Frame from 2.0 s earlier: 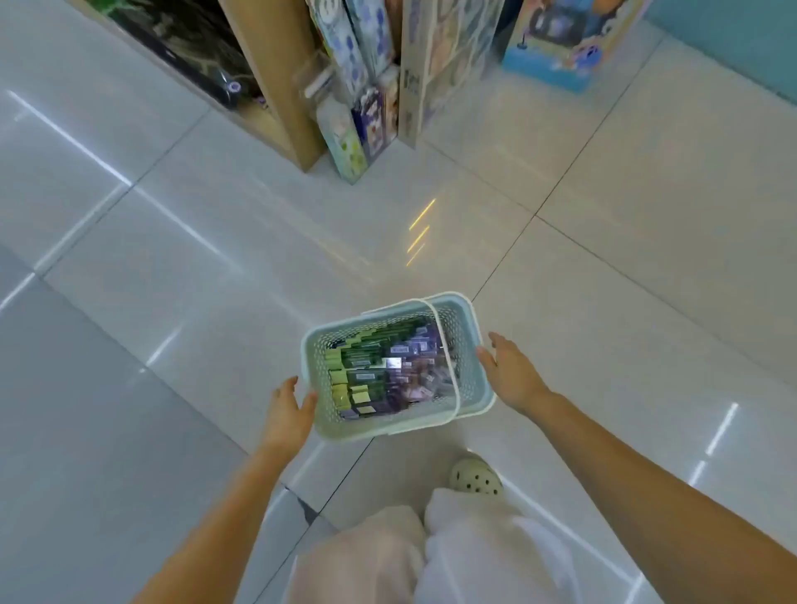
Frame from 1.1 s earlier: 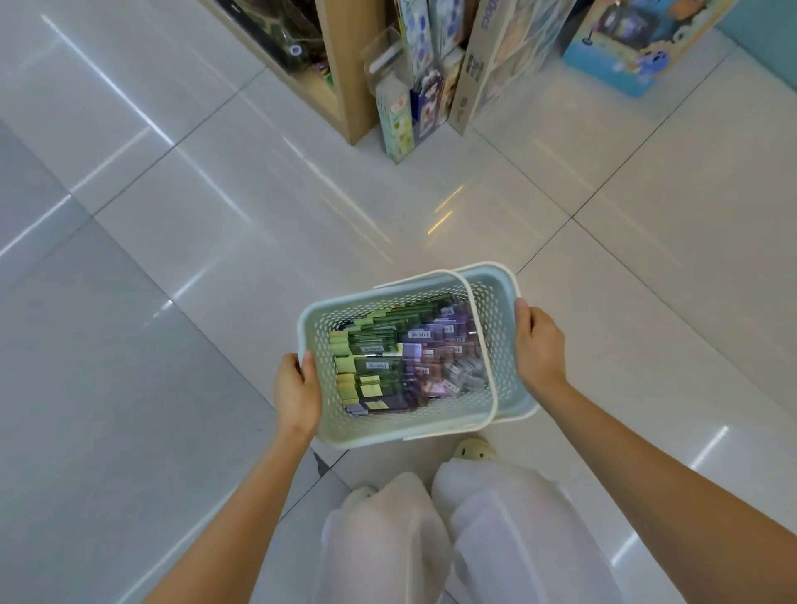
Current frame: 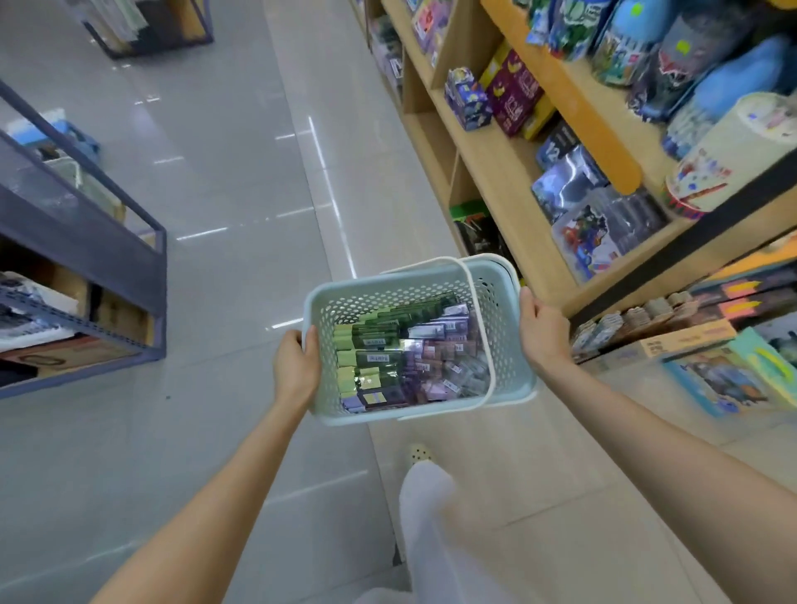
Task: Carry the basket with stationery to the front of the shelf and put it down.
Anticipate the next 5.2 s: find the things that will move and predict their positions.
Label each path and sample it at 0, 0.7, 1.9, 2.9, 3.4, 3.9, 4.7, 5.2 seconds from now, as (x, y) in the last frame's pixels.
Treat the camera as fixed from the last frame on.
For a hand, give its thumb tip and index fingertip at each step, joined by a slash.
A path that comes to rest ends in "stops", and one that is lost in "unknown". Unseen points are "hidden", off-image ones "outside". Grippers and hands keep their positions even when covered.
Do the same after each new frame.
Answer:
light blue basket of green and purple stationery: (417, 342) (303, 96) outside outside outside outside outside outside
left hand: (308, 325)/(312, 347) (215, 105)/(222, 116) outside outside outside outside outside (18, 147)/(26, 149)
right hand: (526, 286)/(514, 323) (369, 40)/(368, 61) outside outside outside outside outside outside

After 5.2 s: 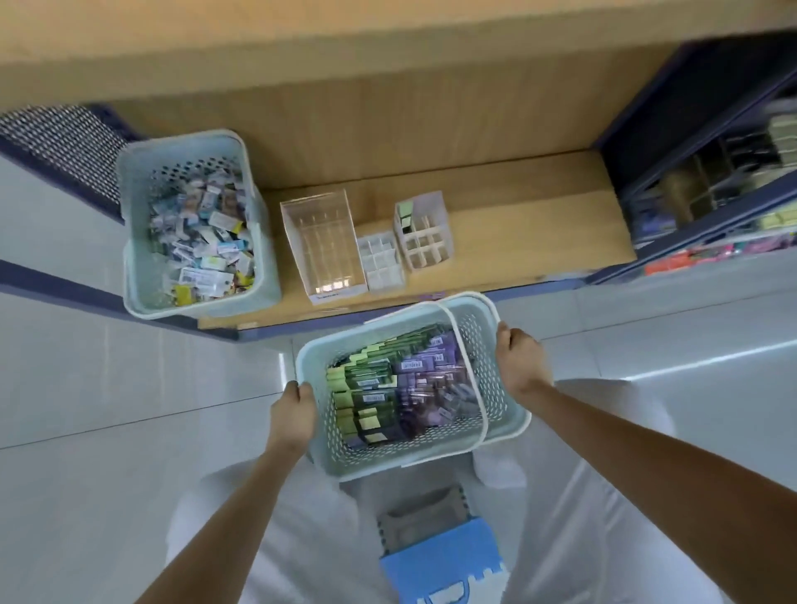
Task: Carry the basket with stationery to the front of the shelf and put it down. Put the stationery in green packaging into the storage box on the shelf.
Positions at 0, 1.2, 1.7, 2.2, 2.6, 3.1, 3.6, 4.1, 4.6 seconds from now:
bunch of green lead refill cases: hidden hidden hidden (383, 371) (388, 378) (390, 379) (384, 389) (366, 399) (276, 357)
green lead refill case: hidden hidden hidden hidden hidden hidden hidden (398, 471) (363, 386)
left hand: (299, 384)/(307, 397) (332, 394)/(327, 378) (379, 379)/(373, 358) (374, 381)/(370, 363) (383, 389)/(371, 375) (377, 374)/(381, 374) (386, 377)/(389, 371) (385, 389)/(376, 375) (306, 353)/(286, 338)
right hand: (507, 321)/(500, 353) (464, 349)/(460, 338) (409, 371)/(395, 345) (407, 367)/(405, 358) (407, 370)/(408, 371) (408, 382)/(422, 399) (401, 394)/(420, 417) (400, 435)/(394, 434) (373, 334)/(379, 338)

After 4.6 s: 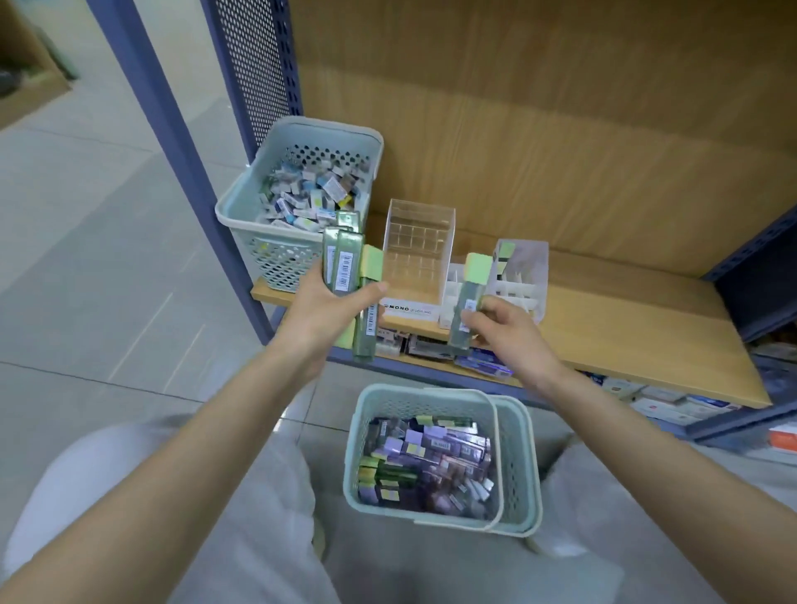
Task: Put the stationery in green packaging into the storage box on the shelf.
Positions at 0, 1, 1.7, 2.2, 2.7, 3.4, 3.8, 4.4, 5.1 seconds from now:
bunch of green lead refill cases: (351, 280) (411, 251) (428, 258) (431, 264) (433, 282) (438, 324) (452, 338) (472, 314) (448, 285)
green lead refill case: (468, 303) (508, 242) (509, 244) (508, 247) (518, 258) (518, 258) (518, 258) (518, 258) hidden
green lead refill case: hidden hidden hidden hidden hidden hidden (472, 354) (505, 334) (514, 267)
left hand: (387, 287)/(370, 267) (441, 252)/(422, 242) (457, 261)/(440, 249) (459, 267)/(443, 253) (463, 284)/(445, 275) (468, 316)/(450, 317) (476, 328)/(472, 326) (503, 314)/(486, 295) (469, 284)/(458, 273)
right hand: (460, 316)/(465, 325) (528, 251)/(526, 250) (521, 253)/(516, 244) (517, 257)/(517, 249) (514, 328)/(510, 317) (510, 328)/(505, 313) (463, 366)/(471, 322) (499, 333)/(506, 318) (520, 264)/(524, 255)

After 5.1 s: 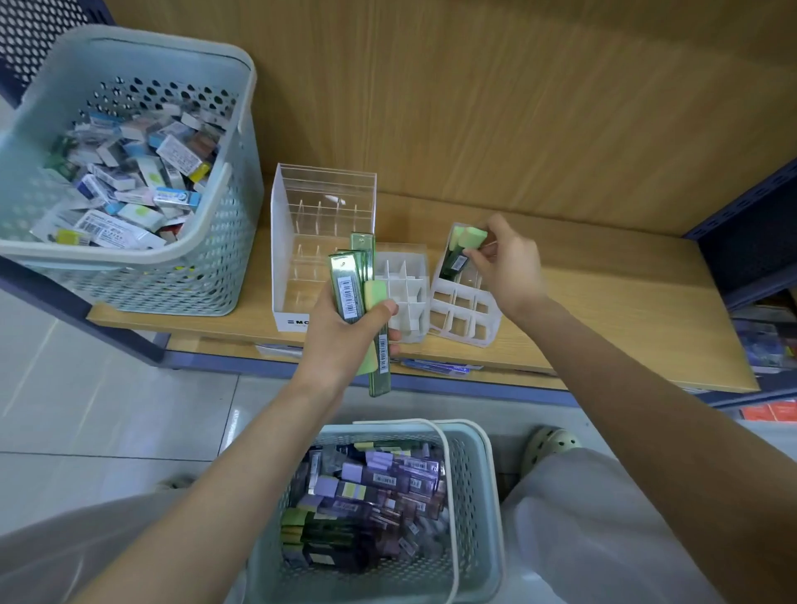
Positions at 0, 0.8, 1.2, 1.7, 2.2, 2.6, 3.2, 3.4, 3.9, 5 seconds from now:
bunch of green lead refill cases: (360, 305) (361, 326) (341, 323) (382, 331) (334, 284) (363, 271) (377, 279) (385, 290) (358, 306) (389, 286)
green lead refill case: (462, 252) (455, 255) (457, 274) (457, 274) (457, 274) hidden hidden hidden hidden hidden
green lead refill case: (377, 336) (384, 352) (382, 350) (453, 405) (480, 277) (466, 258) (455, 257) hidden hidden hidden
green lead refill case: hidden hidden hidden hidden hidden hidden hidden (412, 282) (466, 269) (482, 251)
frosted storage box with grid slots: (468, 293) (473, 290) (484, 290) stops
left hand: (392, 300)/(374, 286) (389, 311)/(383, 305) (376, 316)/(365, 304) (429, 345)/(395, 308) (379, 296)/(366, 273) (404, 282)/(387, 261) (413, 275)/(404, 264) (419, 293)/(413, 296) (408, 295)/(407, 290) (401, 238)/(410, 259)
right hand: (470, 248)/(474, 234) (469, 261)/(475, 239) (372, 367)/(382, 329) (437, 395)/(434, 392) (481, 266)/(483, 256) (470, 256)/(474, 244) (473, 245)/(470, 232) (463, 216)/(449, 215) (509, 270)/(529, 262) (496, 239)/(487, 228)

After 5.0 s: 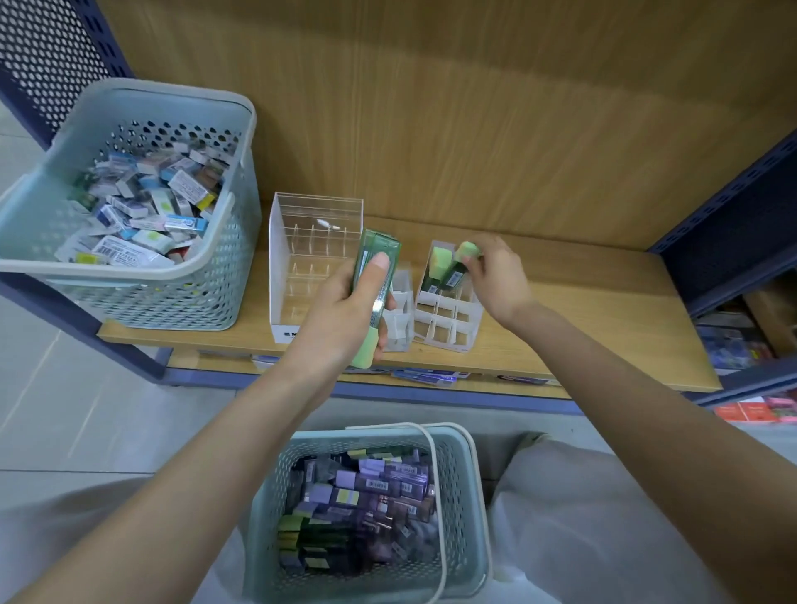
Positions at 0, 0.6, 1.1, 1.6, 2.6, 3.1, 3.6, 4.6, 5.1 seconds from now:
bunch of green lead refill cases: (372, 294) (379, 297) (379, 300) (379, 302) (375, 324) (363, 311) (385, 293) (381, 289) (386, 303)
green lead refill case: (458, 265) (436, 264) (434, 268) (435, 282) (445, 268) (445, 268) hidden hidden hidden
green lead refill case: hidden hidden hidden hidden (383, 332) (424, 329) (450, 302) (434, 276) hidden
left hand: (381, 252)/(391, 270) (386, 256)/(398, 274) (388, 259)/(400, 276) (389, 261)/(399, 276) (389, 291)/(394, 292) (383, 287)/(387, 301) (390, 284)/(397, 289) (386, 278)/(394, 282) (388, 290)/(403, 280)
right hand: (470, 254)/(463, 245) (440, 255)/(440, 243) (443, 262)/(440, 251) (450, 266)/(444, 259) (378, 288)/(373, 268) (430, 337)/(436, 320) (454, 288)/(445, 267) (450, 266)/(446, 257) (404, 251)/(403, 230)

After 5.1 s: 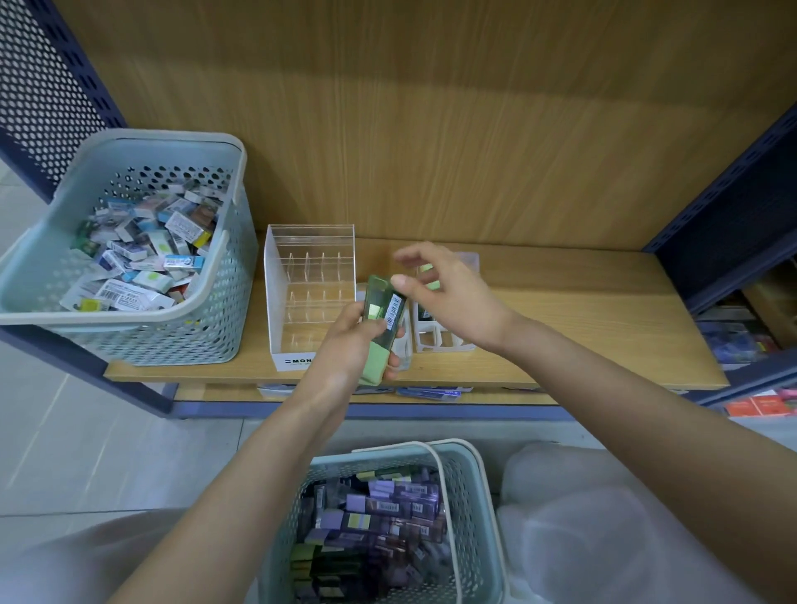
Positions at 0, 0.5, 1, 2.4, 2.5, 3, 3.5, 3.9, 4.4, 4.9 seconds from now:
bunch of green lead refill cases: (379, 328) (328, 317) hidden hidden hidden hidden hidden hidden hidden hidden
green lead refill case: (387, 326) (399, 323) (444, 307) hidden hidden hidden hidden hidden hidden hidden
green lead refill case: hidden hidden (349, 304) (393, 334) (399, 339) (472, 318) (441, 298) (432, 303) stops
left hand: (379, 315)/(394, 303) (359, 310)/(351, 301) (358, 318)/(355, 312) (399, 331)/(388, 322) (405, 335)/(399, 325) (439, 302)/(442, 286) (431, 271)/(425, 256) (430, 270)/(425, 254) (412, 262)/(407, 242) (344, 490)/(350, 486)
right hand: (393, 276)/(392, 255) (412, 325)/(412, 304) (437, 290)/(434, 275) (414, 290)/(400, 281) (407, 317)/(387, 304) (477, 311)/(481, 302) (450, 297)/(447, 289) (440, 301)/(438, 288) (447, 313)/(441, 288) (386, 489)/(374, 469)

